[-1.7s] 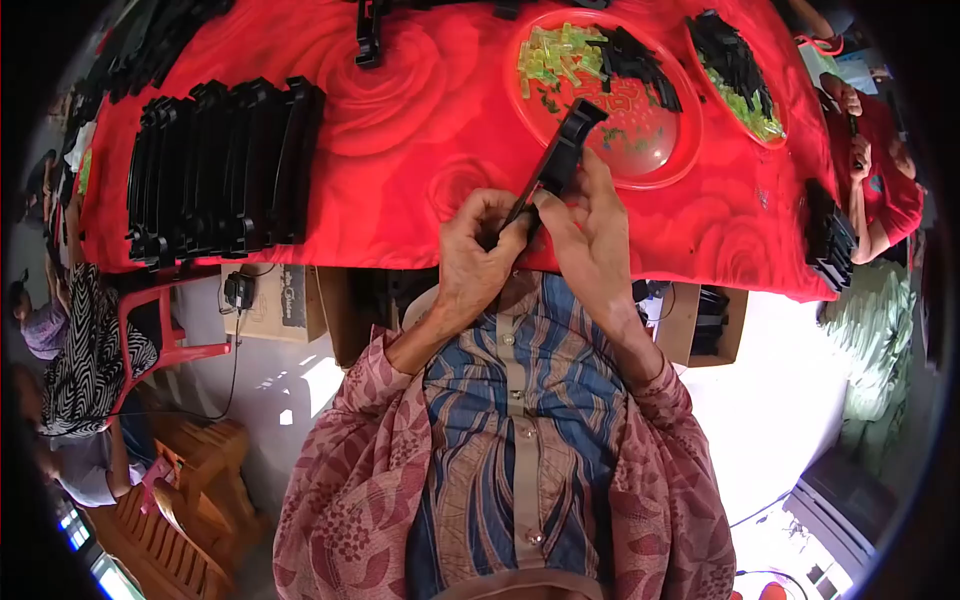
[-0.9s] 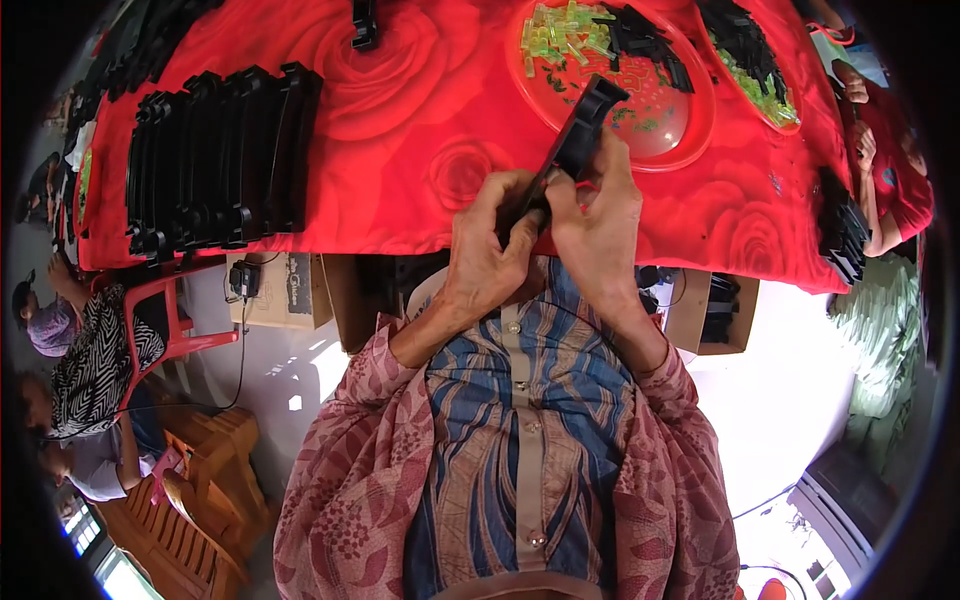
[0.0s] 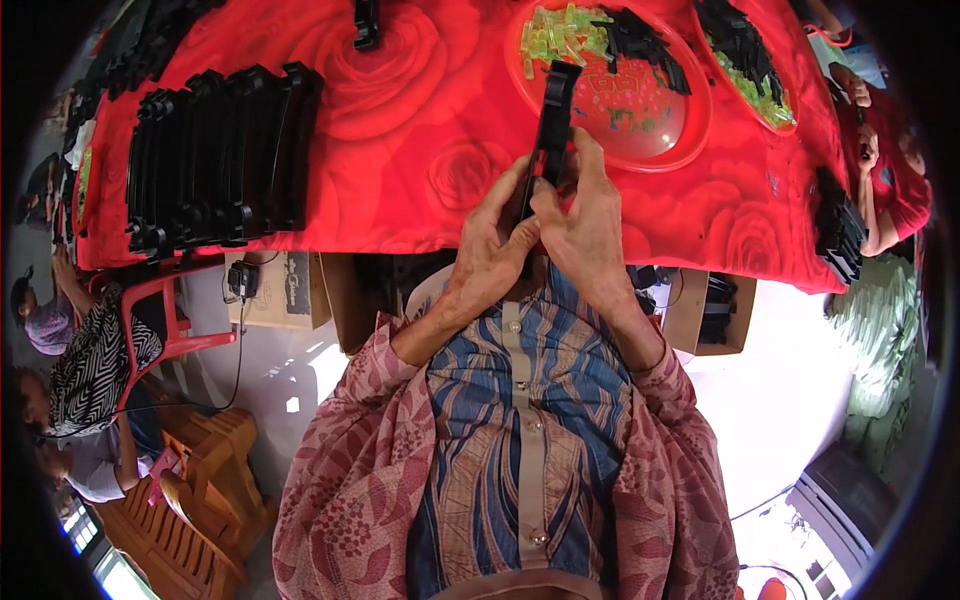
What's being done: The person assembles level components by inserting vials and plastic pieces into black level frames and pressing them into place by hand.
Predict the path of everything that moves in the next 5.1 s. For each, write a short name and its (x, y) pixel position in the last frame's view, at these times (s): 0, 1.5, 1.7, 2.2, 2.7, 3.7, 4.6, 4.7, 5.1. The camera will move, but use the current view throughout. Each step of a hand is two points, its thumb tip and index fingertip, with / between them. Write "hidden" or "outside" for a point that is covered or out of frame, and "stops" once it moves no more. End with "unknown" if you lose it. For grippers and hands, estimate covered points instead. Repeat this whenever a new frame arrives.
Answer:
black plastic level frame: (549, 153) (487, 197) (490, 205) (490, 206) (492, 202) (501, 222) (477, 198) (475, 199) (493, 211)
left hand: (545, 221)/(528, 156) (450, 190)/(472, 159) (468, 204)/(481, 167) (473, 208)/(481, 171) (478, 210)/(484, 172) (446, 198)/(465, 171) (458, 207)/(445, 172) (458, 211)/(445, 172) (423, 214)/(468, 183)
right hand: (546, 187)/(568, 127) (535, 227)/(531, 198) (534, 240)/(533, 219) (530, 239)/(526, 216) (517, 230)/(533, 217) (597, 168)/(592, 155) (643, 108)/(648, 102) (643, 114)/(648, 106) (644, 112)/(650, 113)

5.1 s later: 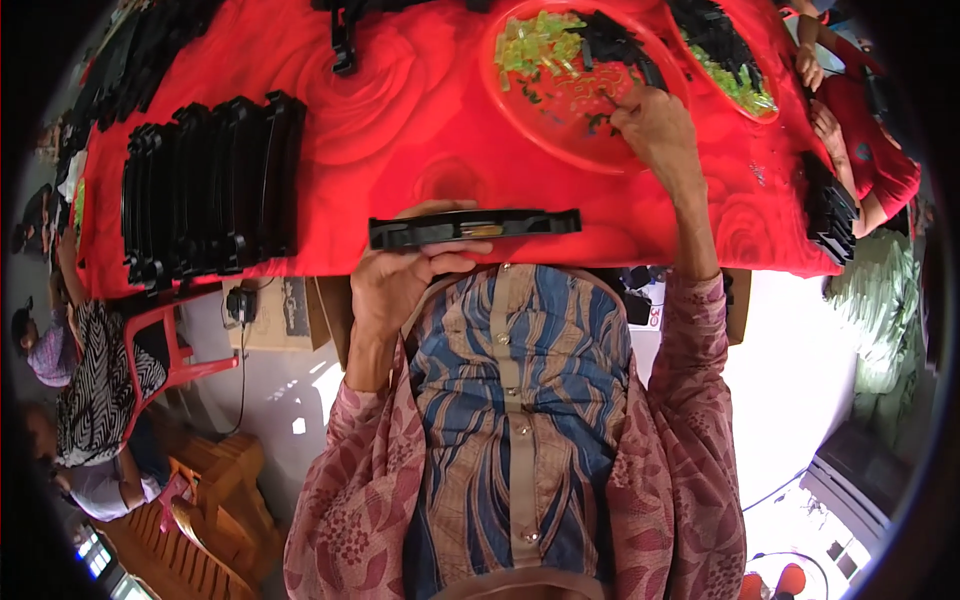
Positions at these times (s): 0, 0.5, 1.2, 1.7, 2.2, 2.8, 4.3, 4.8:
black plastic level frame: (475, 226) (489, 260) (521, 215) (504, 184) (511, 181) (513, 189) (503, 185) (505, 184)
small black plastic strip: (610, 100) (592, 133) (545, 212) (533, 200) (521, 202) (509, 215) (505, 207) (506, 192)
left hand: (407, 235)/(451, 201) (434, 269)/(475, 239) (493, 287)/(512, 223) (490, 240)/(502, 201) (490, 226)/(502, 191) (495, 236)/(509, 200) (494, 216)/(490, 205) (488, 216)/(484, 214)
right hand: (622, 114)/(629, 115) (584, 221)/(573, 205) (565, 228)/(575, 203) (560, 215)/(569, 197) (554, 195)/(557, 187) (526, 194)/(535, 194) (527, 189)/(534, 188) (570, 141)/(597, 108)

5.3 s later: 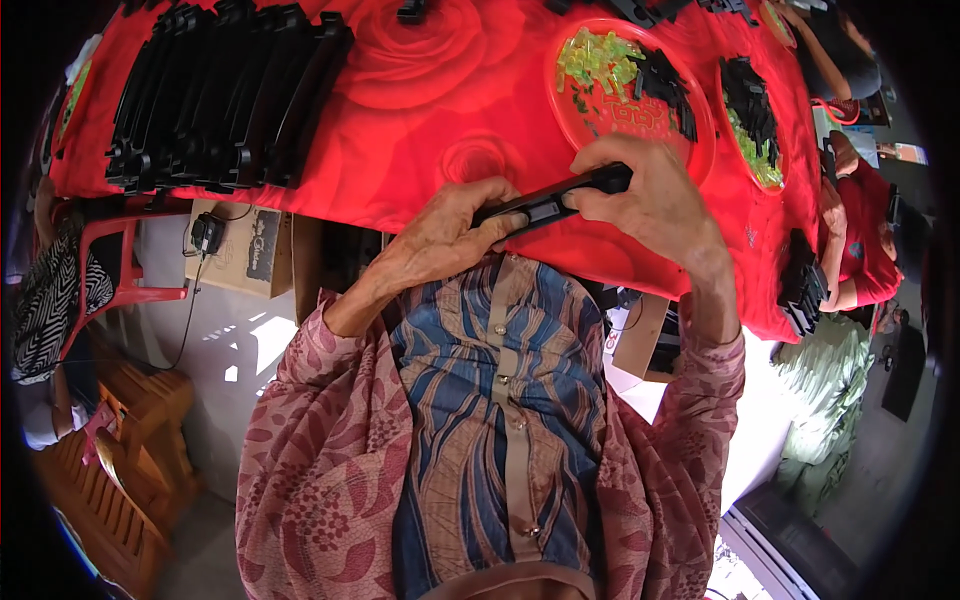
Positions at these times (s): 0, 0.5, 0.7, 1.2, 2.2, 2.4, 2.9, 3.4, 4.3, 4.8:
black plastic level frame: (543, 204) (537, 211) (536, 210) (535, 212) (529, 223) (527, 222) (526, 224) (521, 228) (530, 207) (525, 210)
small black plastic strip: (545, 211) (540, 217) (540, 217) (540, 221) (531, 232) (531, 229) (528, 231) (524, 236) (528, 212) (525, 217)
left hand: (520, 224)/(514, 222) (521, 224)/(504, 225) (519, 219)/(499, 226) (516, 220)/(502, 221) (514, 230)/(486, 232) (509, 232)/(489, 225) (509, 233)/(482, 237) (505, 243)/(492, 240) (503, 221)/(520, 211) (515, 220)/(513, 212)
right hand: (577, 196)/(585, 166) (568, 211)/(578, 202) (564, 213)/(576, 202) (560, 219)/(585, 205) (545, 237)/(548, 226) (549, 229)/(553, 223) (542, 230)/(542, 220) (540, 236)/(545, 225) (537, 186)/(534, 171) (515, 177)/(527, 171)

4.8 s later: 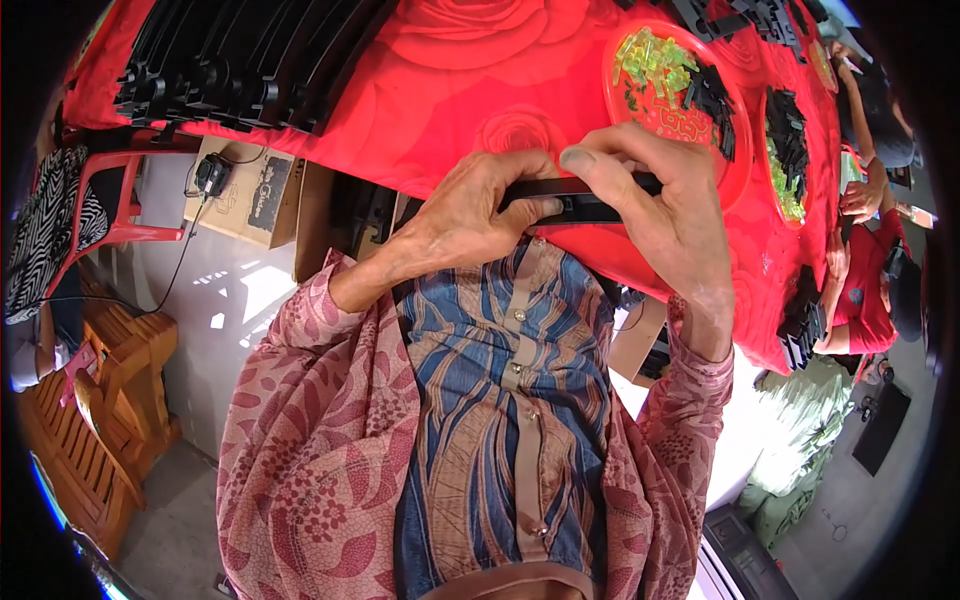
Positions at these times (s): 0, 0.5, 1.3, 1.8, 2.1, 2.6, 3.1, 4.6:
black plastic level frame: (570, 198) (584, 204) (593, 190) (584, 156) (578, 164) (552, 166) (551, 176) (599, 157)
small black plastic strip: (569, 206) (580, 209) (589, 196) (581, 159) (575, 167) hidden hidden (595, 156)
left hand: (553, 206)/(552, 198) (551, 213)/(552, 198) (558, 204)/(571, 178) (503, 100)/(541, 100) (510, 121)/(534, 115) (515, 128)/(530, 131) (516, 139)/(529, 147) (497, 124)/(526, 126)
right hand: (574, 164)/(582, 159) (601, 150)/(609, 161) (622, 136)/(627, 152) (682, 140)/(669, 159) (626, 190)/(642, 169) (592, 189)/(596, 172) (583, 196)/(592, 183) (690, 190)/(703, 176)

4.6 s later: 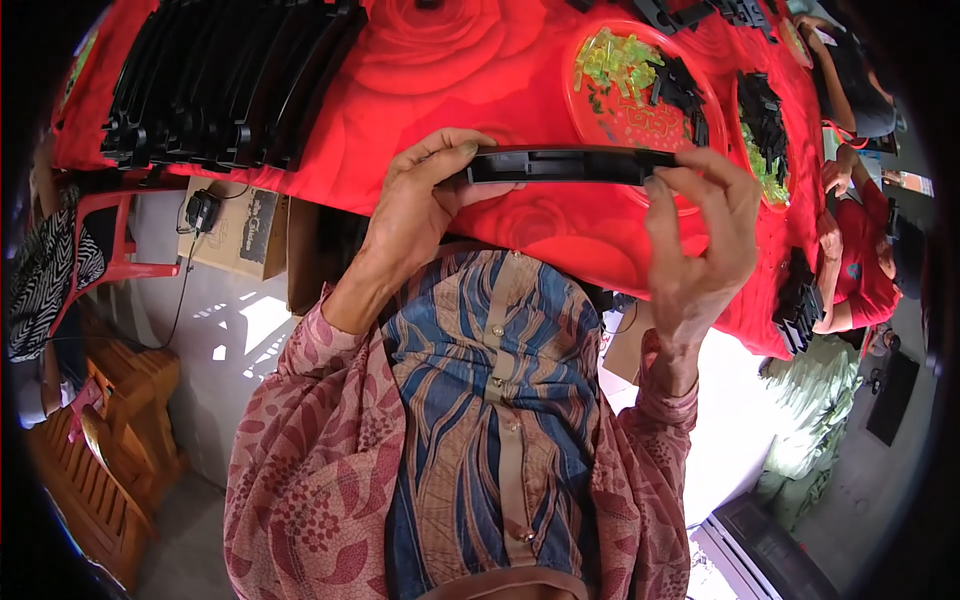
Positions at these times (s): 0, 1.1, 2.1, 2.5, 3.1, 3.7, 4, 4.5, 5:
black plastic level frame: (561, 165) (555, 196) (541, 189) (543, 188) (534, 188) (535, 193) (536, 195) (506, 238) (539, 156)
left hand: (460, 143)/(489, 142) (529, 216)/(557, 194) (528, 176)/(545, 194) (531, 176)/(547, 198) (525, 172)/(542, 199) (527, 176)/(543, 199) (528, 175)/(543, 206) (546, 212)/(535, 219) (530, 152)/(546, 113)
right hand: (656, 187)/(666, 171) (585, 188)/(586, 180) (566, 184)/(571, 182) (538, 220)/(563, 209) (555, 203)/(565, 200) (537, 218)/(545, 206) (549, 210)/(556, 200) (546, 234)/(574, 205) (542, 169)/(550, 179)

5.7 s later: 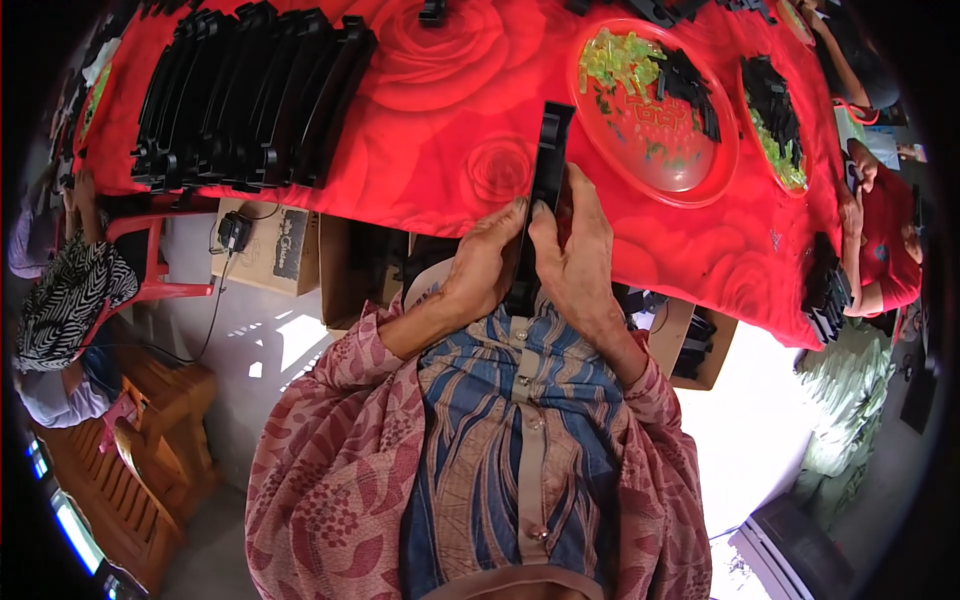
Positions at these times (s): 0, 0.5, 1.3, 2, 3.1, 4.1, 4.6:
black plastic level frame: (542, 202) (535, 204) (547, 207) (578, 220) (572, 216) (573, 235) (570, 232)
left hand: (515, 206)/(544, 200) (510, 200)/(541, 195) (516, 213)/(550, 206) (583, 253)/(584, 225) (548, 223)/(547, 227) (538, 236)/(547, 235) (534, 240)/(542, 227)
right hand: (542, 210)/(563, 165) (535, 222)/(547, 167) (546, 206)/(566, 174) (596, 200)/(594, 179) (581, 217)/(617, 171) (593, 234)/(602, 213) (590, 230)/(601, 217)

